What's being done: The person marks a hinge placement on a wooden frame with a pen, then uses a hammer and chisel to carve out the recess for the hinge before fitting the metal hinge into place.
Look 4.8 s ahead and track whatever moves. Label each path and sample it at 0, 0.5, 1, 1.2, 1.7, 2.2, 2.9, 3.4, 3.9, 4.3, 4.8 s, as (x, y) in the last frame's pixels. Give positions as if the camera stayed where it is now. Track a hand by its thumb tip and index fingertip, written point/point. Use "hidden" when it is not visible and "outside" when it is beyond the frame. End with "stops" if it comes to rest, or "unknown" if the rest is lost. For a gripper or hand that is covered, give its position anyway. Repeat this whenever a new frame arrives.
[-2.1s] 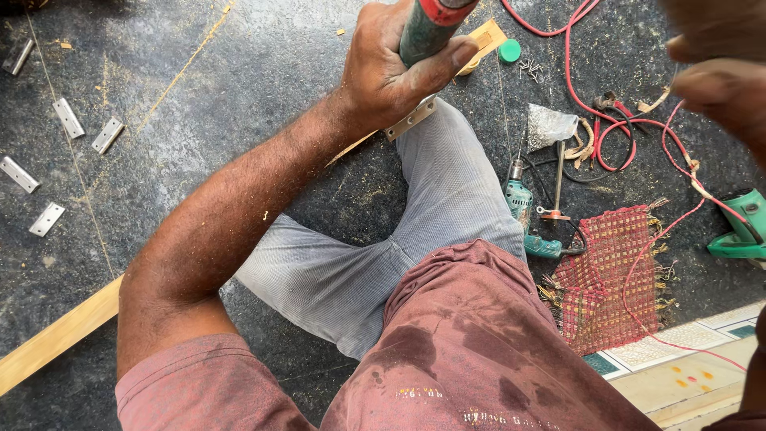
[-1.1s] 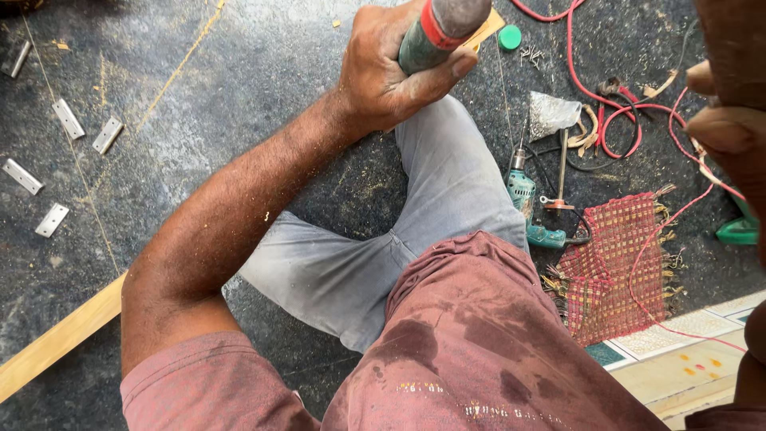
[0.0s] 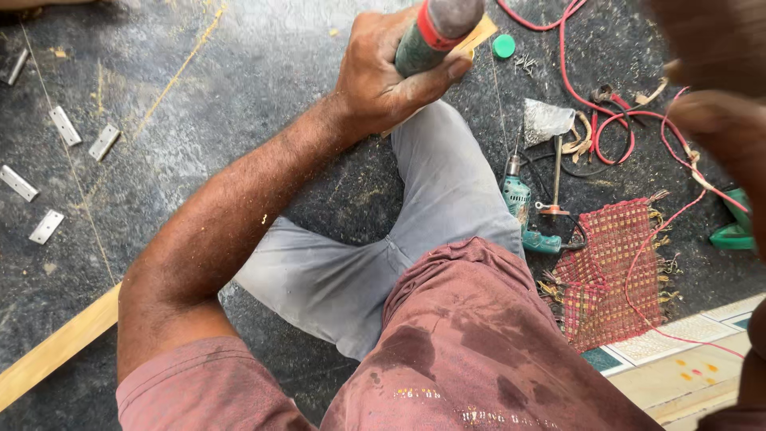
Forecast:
wide chisel with green and red handle: (425, 44) (427, 44) (418, 45) (411, 47) (387, 15) (375, 20) (382, 16) (379, 17) (397, 29) (410, 36) (431, 47)
hammer with wooden handle: (716, 42) (677, 38) (666, 48) (642, 30) (459, 62) (442, 66) (527, 66) (678, 117) (676, 35) (619, 48) (716, 55)
left hand: (467, 69)/(466, 32) (467, 69)/(464, 36) (459, 70)/(454, 52) (456, 71)/(436, 67) (438, 42)/(429, 42) (413, 35)/(403, 46) (428, 18)/(416, 46) (422, 24)/(422, 29) (442, 47)/(428, 32) (458, 49)/(447, 37) (474, 65)/(466, 31)
right hand: (650, 117)/(651, 84) (651, 123)/(629, 108) (637, 128)/(635, 86) (608, 100)/outside (439, 46)/outside (429, 52)/outside (514, 82)/(541, 18) (637, 142)/(676, 69) (689, 127)/(684, 100) (653, 125)/(650, 120) (657, 141)/(656, 103)

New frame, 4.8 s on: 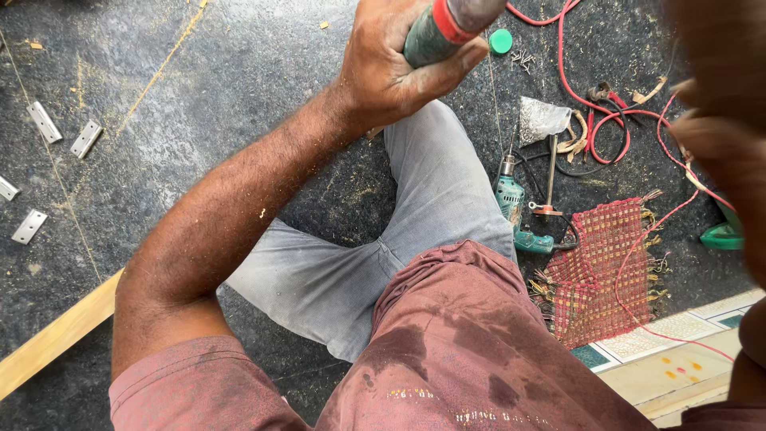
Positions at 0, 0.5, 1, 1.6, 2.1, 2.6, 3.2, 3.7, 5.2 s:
wide chisel with green and red handle: (434, 36) (434, 40) (439, 39) (385, 7) (383, 11) (374, 18) (388, 24) (411, 26) (436, 20)
hammer with wooden handle: (724, 54) (727, 59) (679, 68) (689, 84) (705, 102) (698, 104) (718, 103) (763, 62) (693, 28)
left hand: (479, 57)/(472, 20) (476, 66)/(475, 24) (478, 68)/(472, 42) (439, 18)/(426, 48) (426, 23)/(417, 40) (416, 25)/(410, 47) (430, 40)/(416, 45) (454, 42)/(446, 22) (477, 43)/(466, 16)
right hand: (659, 140)/(660, 101) (657, 137)/(661, 123) (642, 134)/(642, 74) (673, 160)/(704, 104) (663, 171)/(680, 125) (663, 183)/(674, 147) (671, 179)/(674, 160) (701, 178)/(711, 164) (678, 95)/(664, 100)

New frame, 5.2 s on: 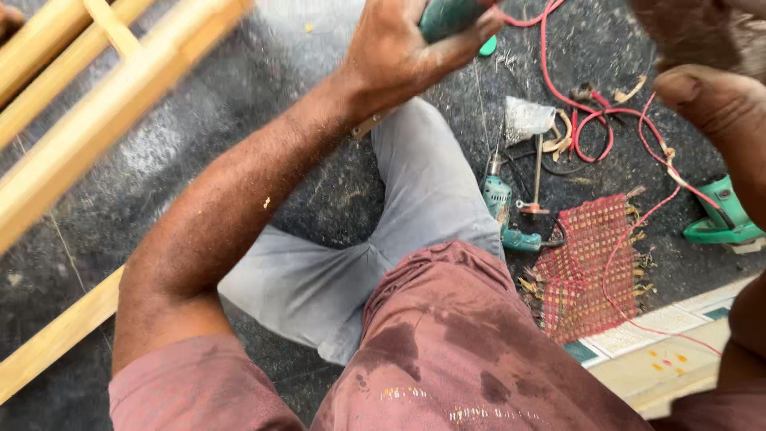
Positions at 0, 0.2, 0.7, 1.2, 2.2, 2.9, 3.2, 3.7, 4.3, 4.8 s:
wide chisel with green and red handle: (450, 17) (458, 18) (438, 12) outside (445, 21) outside outside outside (386, 16) outside
hammer with wooden handle: (688, 34) (686, 36) (579, 75) (568, 66) (734, 40) (656, 109) (632, 121) (634, 120) outside (574, 72)
left hand: (491, 41)/(479, 14) (488, 48)/(476, 19) (477, 52)/(448, 52) (463, 6)/(442, 16) (484, 52)/(483, 27) outside outside outside/(425, 3) (441, 19)/(423, 23) outside
right hand: (674, 96)/(659, 102) (677, 98)/(656, 96) (555, 95)/(580, 36) (541, 100)/(570, 39) (651, 108)/(710, 40) (629, 163)/(670, 96) (604, 163)/(654, 96) (604, 162)/(657, 90) (589, 90)/(651, 10) (550, 105)/(583, 52)

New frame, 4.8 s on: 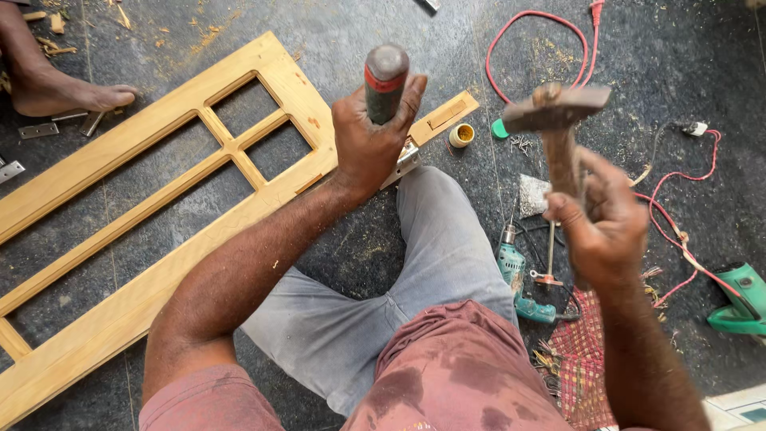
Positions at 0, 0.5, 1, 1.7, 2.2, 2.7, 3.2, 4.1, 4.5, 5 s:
wide chisel with green and red handle: (383, 98) (310, 89) (315, 97) (313, 91) (316, 92) (321, 87) (326, 87) (332, 84) (324, 84) (323, 90)
hammer with wooden handle: (563, 168) (509, 255) (497, 252) stops
left hand: (418, 82)/(410, 96) (303, 36)/(314, 74) (325, 56)/(328, 92) (328, 57)/(331, 89) (336, 61)/(336, 90) (344, 63)/(341, 91) (344, 70)/(341, 94) (348, 68)/(343, 85) (348, 67)/(343, 89) (350, 74)/(347, 94)
right hand: (552, 192)/(575, 152) (496, 245)/(500, 229) (422, 163)/(420, 154) (406, 150)/(415, 143) (410, 125)/(414, 123) (412, 148)/(414, 139) (407, 133)/(401, 123) (422, 126)/(412, 123) (400, 164)/(391, 157) (399, 101)/(398, 93)

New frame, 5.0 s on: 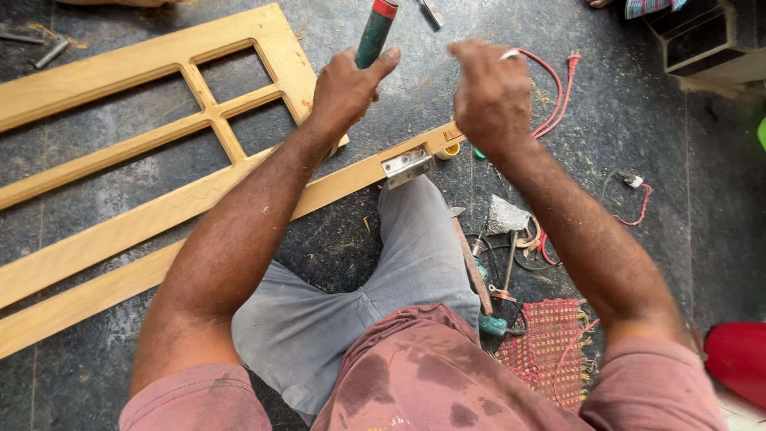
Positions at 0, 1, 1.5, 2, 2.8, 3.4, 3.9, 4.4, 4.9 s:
wide chisel with green and red handle: (365, 66) (363, 72) (365, 67) (371, 66) (382, 44) (425, 65) (474, 51) stops
narrow chisel with green and red handle: (427, 10) (427, 10) (427, 10) (427, 10) (427, 10) (427, 10) (427, 10) (427, 10) outside
wooden frame with a metal hinge: (309, 199) (309, 199) (309, 199) (309, 199) (309, 199) (309, 199) (364, 206) (361, 186) (372, 204)
left hand: (400, 57)/(383, 76) (395, 65)/(376, 85) (397, 59)/(374, 80) (401, 64)/(377, 81) (399, 47)/(386, 42) (412, 83)/(388, 64) (422, 106)/(405, 113) (437, 96)/(422, 104) (443, 123)/(420, 128)
right hand: (445, 95)/(444, 88) (423, 130)/(426, 130) (408, 153)/(416, 146) (408, 163)/(415, 155) (484, 185)/(482, 172) (398, 115)/(398, 115) (448, 86)/(465, 75) (454, 97)/(452, 101) (415, 62)/(437, 38)

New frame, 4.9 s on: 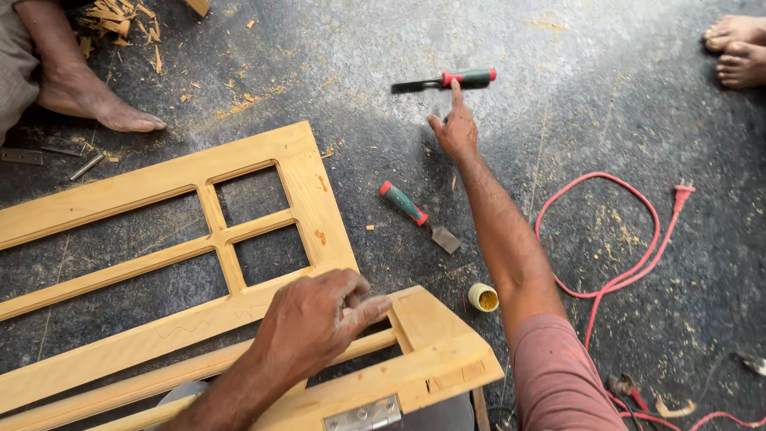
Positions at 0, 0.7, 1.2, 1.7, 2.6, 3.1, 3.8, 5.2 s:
hammer with wooden handle: (480, 409) (480, 409) (480, 409) (480, 409) (480, 409) (480, 409) (480, 409) (455, 426)
narrow chisel with green and red handle: (445, 80) (453, 155) (504, 360) outside outside outside hidden outside
wooden frame with a metal hinge: (299, 395) (195, 387) (86, 342) outside outside outside stops
left hand: (385, 308)/(361, 300) (342, 235)/(306, 237) (128, 355)/(47, 339) (140, 348)/(90, 335) (149, 377)/(87, 367) outside/(168, 344) outside (229, 272)/(214, 249)
right hand: (429, 115)/(458, 81) (442, 163)/(456, 152) (470, 303)/(492, 291) (421, 358)/(431, 338) (286, 343)/(291, 325) outside/(190, 402) (425, 382)/(426, 359) (466, 427)/(464, 401)

